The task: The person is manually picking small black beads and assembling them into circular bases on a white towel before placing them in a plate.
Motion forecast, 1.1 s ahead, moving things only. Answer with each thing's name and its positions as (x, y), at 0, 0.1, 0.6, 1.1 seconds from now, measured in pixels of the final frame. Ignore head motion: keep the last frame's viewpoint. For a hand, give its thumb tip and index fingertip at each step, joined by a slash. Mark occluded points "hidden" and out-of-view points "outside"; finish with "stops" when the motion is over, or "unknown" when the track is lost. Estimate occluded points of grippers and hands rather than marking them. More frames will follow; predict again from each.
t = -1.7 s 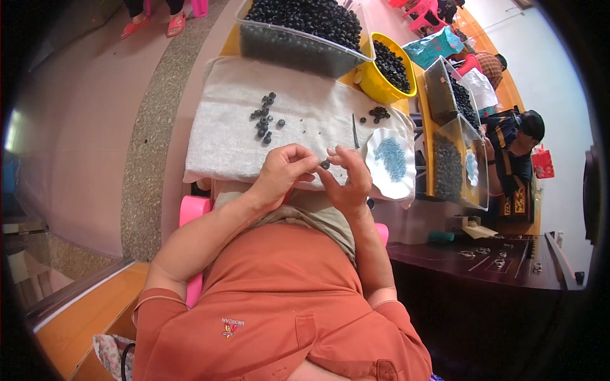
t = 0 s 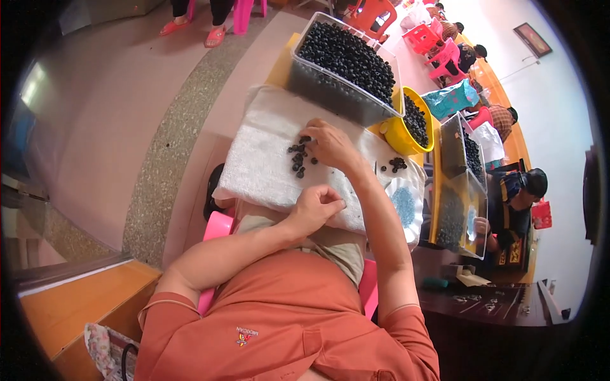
black circular base: hidden hidden (313, 145) (341, 163)
right hand: (311, 144)/(303, 135) (311, 146)/(306, 139) (313, 149)/(311, 144) (337, 165)/(337, 158)

